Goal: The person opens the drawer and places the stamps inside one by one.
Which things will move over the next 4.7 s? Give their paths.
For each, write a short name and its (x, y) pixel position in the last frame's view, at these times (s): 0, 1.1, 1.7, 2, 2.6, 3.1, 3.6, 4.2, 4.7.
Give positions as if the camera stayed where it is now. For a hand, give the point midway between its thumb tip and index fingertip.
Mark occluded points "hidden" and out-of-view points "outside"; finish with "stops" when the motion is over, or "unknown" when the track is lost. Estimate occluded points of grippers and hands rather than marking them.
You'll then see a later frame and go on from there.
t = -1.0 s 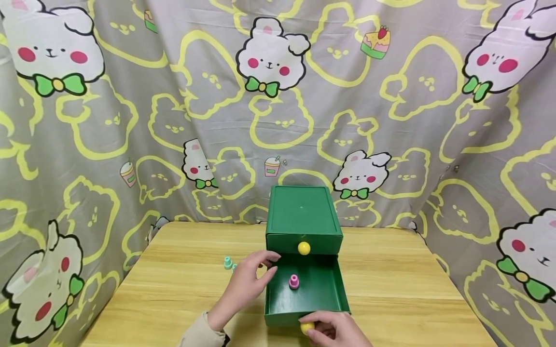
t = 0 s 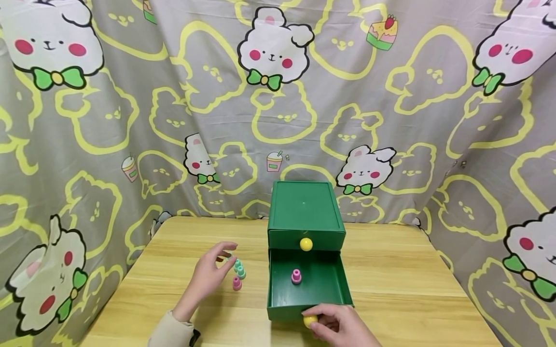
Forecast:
pink stamp: (236, 283) (237, 283) (240, 287) (240, 286) (245, 271) (268, 270) (285, 281) (296, 290) (297, 291)
left hand: (236, 255) (240, 285) (241, 290) (241, 289) (247, 273) (270, 272) (287, 284) (298, 292) (298, 297)

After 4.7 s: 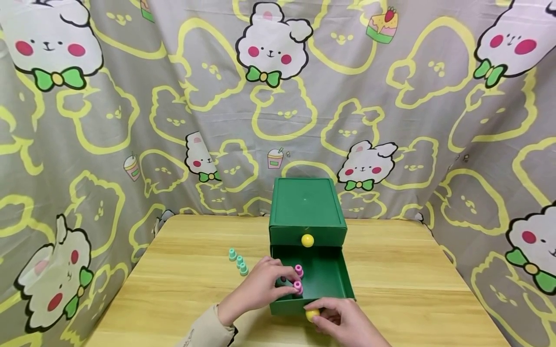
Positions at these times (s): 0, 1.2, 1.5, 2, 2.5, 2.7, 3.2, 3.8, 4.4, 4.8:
green drawer with yellow knob: (312, 287) (311, 287) (311, 287) (311, 287) (311, 287) (311, 287) (311, 285) (309, 273) (307, 264) (306, 260)
pink stamp: (298, 271) (298, 271) (298, 271) (298, 271) (298, 271) (298, 271) (299, 268) (298, 255) hidden hidden
pink stamp: (298, 287) (297, 291) (297, 291) (297, 291) (297, 291) (297, 291) (297, 288) (296, 271) (295, 256) hidden
left hand: (300, 292) (299, 295) (299, 294) (298, 268) (283, 221) (284, 224) stops
right hand: (308, 317) (308, 318) (308, 317) (308, 316) (309, 318) (309, 318) (309, 313) (305, 293) (304, 278) (303, 268)

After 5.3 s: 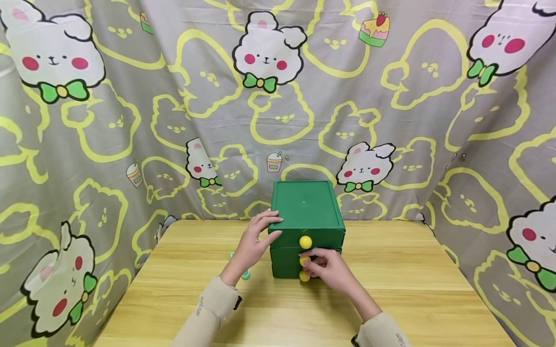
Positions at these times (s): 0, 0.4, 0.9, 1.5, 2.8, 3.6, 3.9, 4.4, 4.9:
green drawer with yellow knob: (304, 272) (304, 272) (304, 272) (304, 272) (304, 272) (305, 274) (305, 275) (305, 279) (305, 283)
right hand: (302, 263) (301, 262) (301, 263) (315, 277) (304, 279) (303, 282) (303, 285) (303, 292) (303, 302)

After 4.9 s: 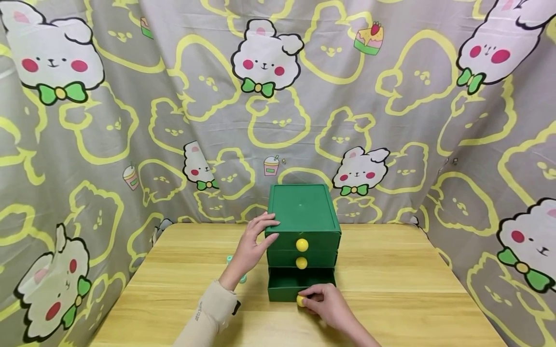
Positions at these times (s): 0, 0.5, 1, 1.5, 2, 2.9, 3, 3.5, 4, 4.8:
mint green stamp: (228, 259) (228, 259) (228, 259) (228, 259) (228, 259) (228, 259) (228, 259) (229, 262) (226, 269) (243, 261)
right hand: (300, 304) (300, 311) (301, 317) stops

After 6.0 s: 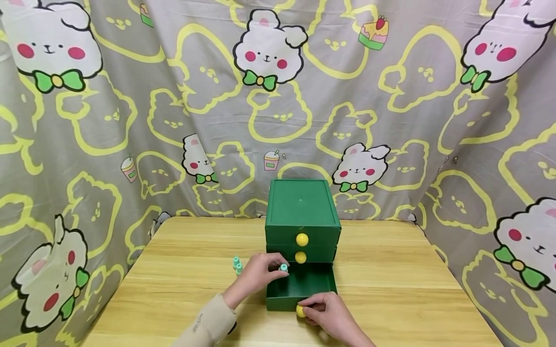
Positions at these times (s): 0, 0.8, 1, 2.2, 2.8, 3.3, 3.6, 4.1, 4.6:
mint green stamp: (284, 269) (287, 271) (288, 273) (289, 282) stops
left hand: (289, 273) (292, 276) (293, 278) (293, 287) (292, 289) (293, 287) (288, 276) (259, 260) (233, 252)

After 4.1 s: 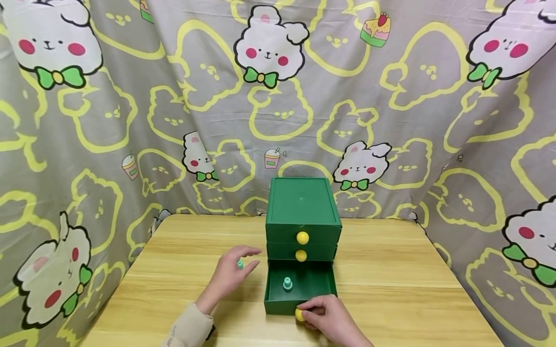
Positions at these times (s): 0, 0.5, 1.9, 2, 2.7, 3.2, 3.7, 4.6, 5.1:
mint green stamp: (237, 260) (237, 260) (238, 262) (238, 263) (240, 254) (255, 257) (268, 263) (292, 270) (303, 275)
left hand: (259, 258) (233, 250) (238, 265) (238, 265) (240, 255) (256, 259) (269, 266) (294, 273) (305, 278)

